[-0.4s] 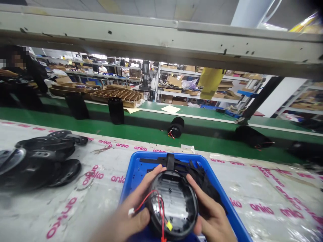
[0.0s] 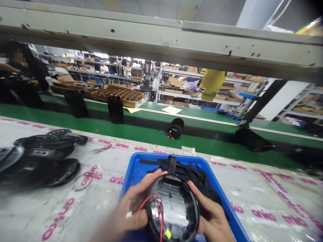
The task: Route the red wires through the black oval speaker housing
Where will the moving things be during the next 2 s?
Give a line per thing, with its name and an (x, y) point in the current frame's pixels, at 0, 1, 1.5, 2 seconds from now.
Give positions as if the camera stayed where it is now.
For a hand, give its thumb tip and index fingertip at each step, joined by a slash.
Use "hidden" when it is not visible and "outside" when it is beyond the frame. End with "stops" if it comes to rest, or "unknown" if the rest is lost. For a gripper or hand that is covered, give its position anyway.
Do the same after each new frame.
black oval speaker housing with red wires: (172, 208) (150, 214) (144, 202) (154, 213)
left hand: (151, 215)/(160, 172) (152, 217)/(153, 175) (145, 209)/(157, 177) (163, 217)/(157, 169)
right hand: (187, 221)/(183, 183) outside/(146, 191) unknown

